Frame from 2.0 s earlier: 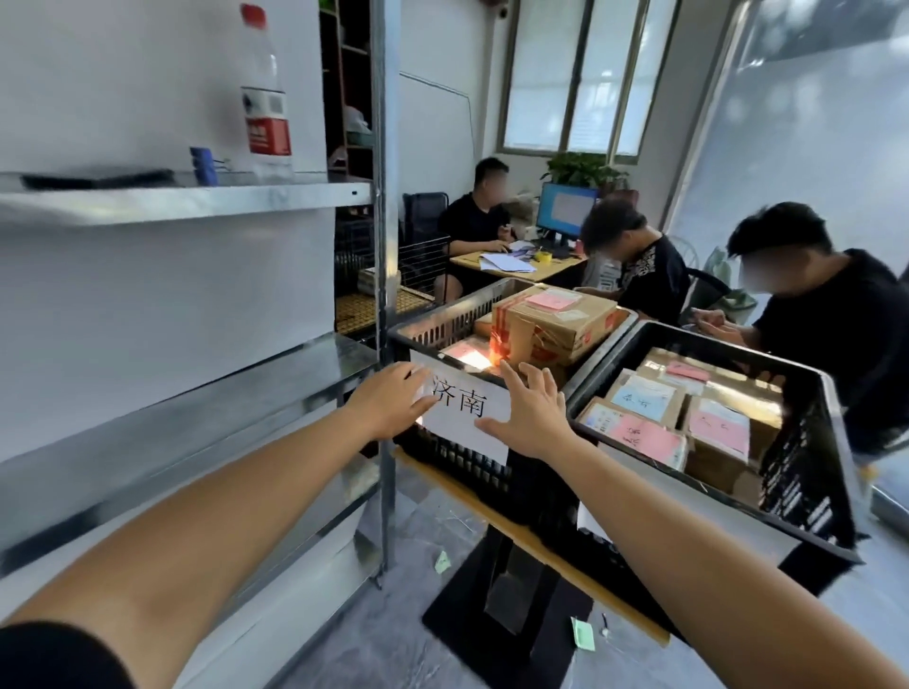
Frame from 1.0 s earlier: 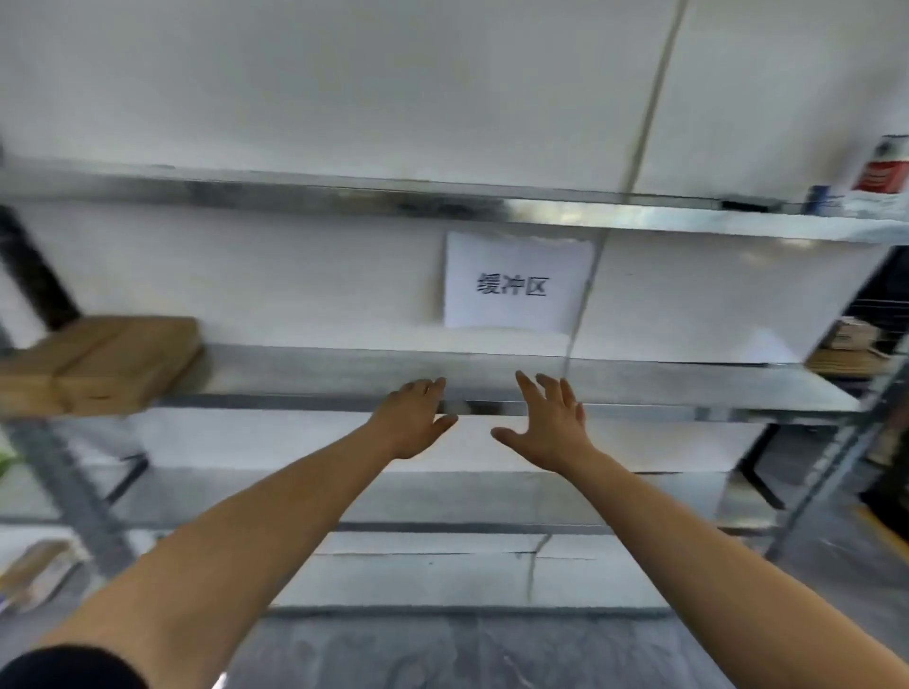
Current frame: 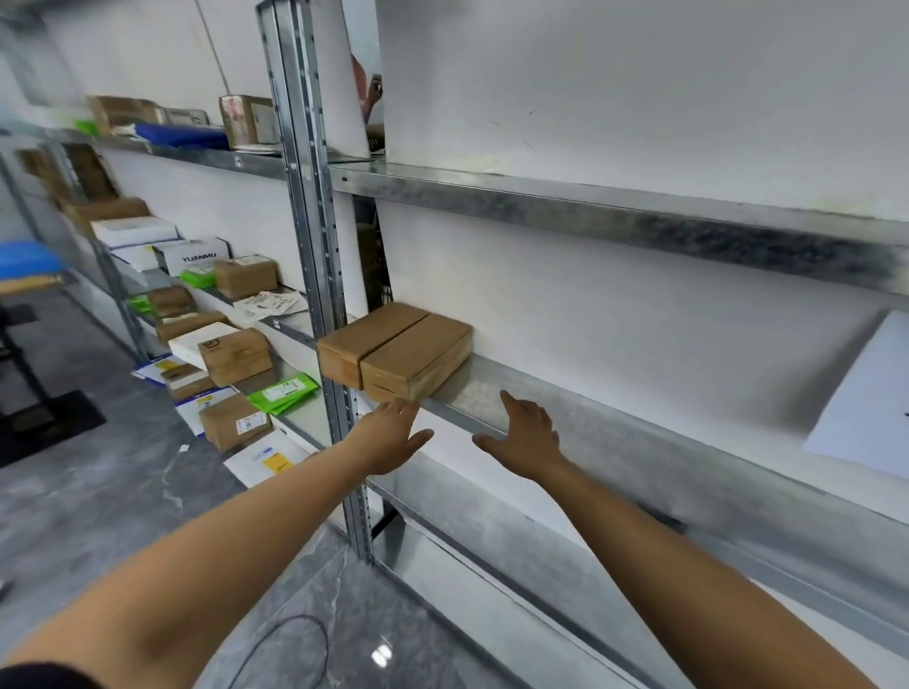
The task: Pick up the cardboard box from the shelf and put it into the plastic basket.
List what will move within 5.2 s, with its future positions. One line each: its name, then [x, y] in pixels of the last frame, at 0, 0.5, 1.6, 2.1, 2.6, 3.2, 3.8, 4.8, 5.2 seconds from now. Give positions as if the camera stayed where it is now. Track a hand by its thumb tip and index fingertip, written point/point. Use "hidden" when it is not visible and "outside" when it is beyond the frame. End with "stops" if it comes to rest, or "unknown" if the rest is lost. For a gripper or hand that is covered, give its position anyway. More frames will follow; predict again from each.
brown cardboard box with green note: [418, 358] [415, 354] [468, 367] [604, 400] outside hidden hidden hidden hidden
left hand: [431, 428]/[418, 398] [386, 374]/[376, 360] [446, 366]/[446, 337] [540, 333]/[550, 375] [851, 599]/[866, 600] unknown
right hand: [473, 434]/[503, 387] [421, 381]/[451, 358] [452, 379]/[496, 368] [636, 404]/[615, 420] outside unknown

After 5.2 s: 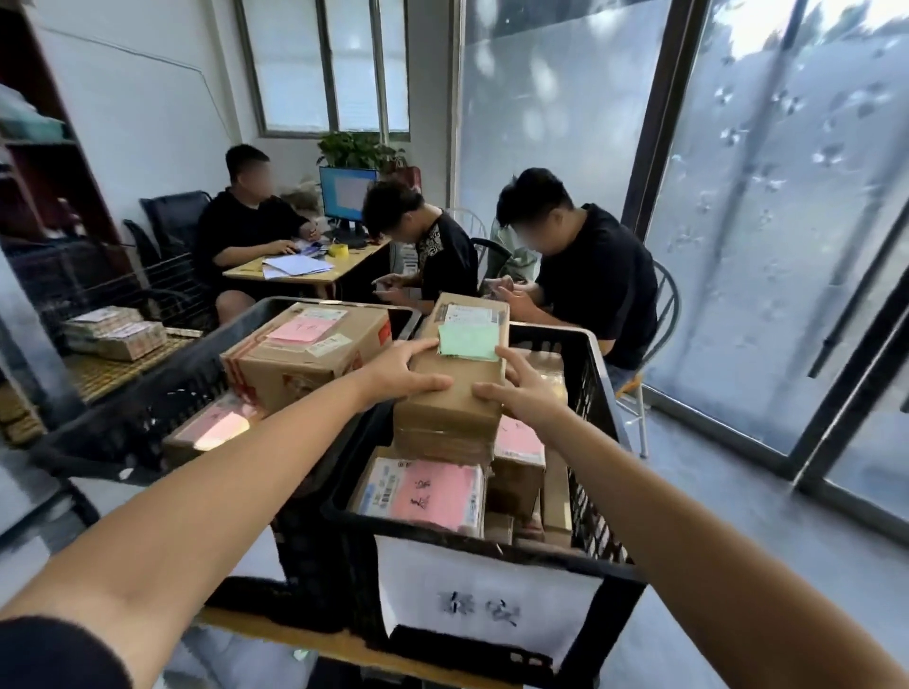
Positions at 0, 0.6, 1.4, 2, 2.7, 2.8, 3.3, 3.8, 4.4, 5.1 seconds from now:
brown cardboard box with green note: [454, 376] [443, 363] [437, 360] stops
left hand: [460, 383]/[440, 340] [443, 366]/[425, 338] [378, 406]/[365, 375] outside unknown
right hand: [459, 387]/[488, 347] [450, 369]/[470, 342] [399, 397]/[410, 364] [80, 670]/[89, 577] unknown

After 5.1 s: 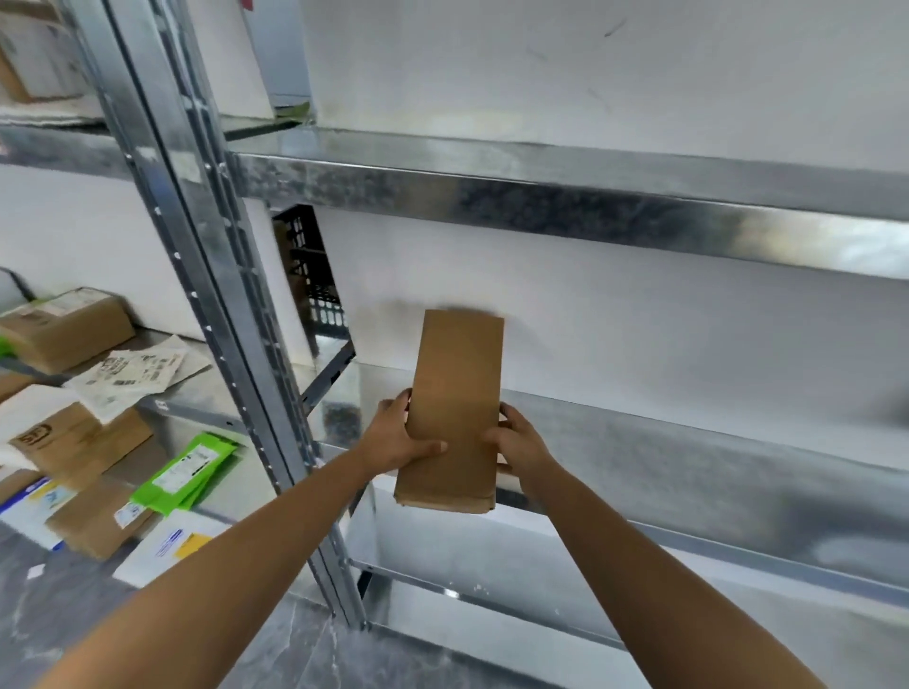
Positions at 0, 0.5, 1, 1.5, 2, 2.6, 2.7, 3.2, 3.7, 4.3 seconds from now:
brown cardboard box with green note: [453, 409] [661, 476] outside outside hidden hidden hidden hidden hidden hidden
left hand: [463, 447]/[419, 394] [651, 453]/[630, 449] outside unknown
right hand: [486, 435]/[486, 409] [749, 535]/[729, 492] outside unknown

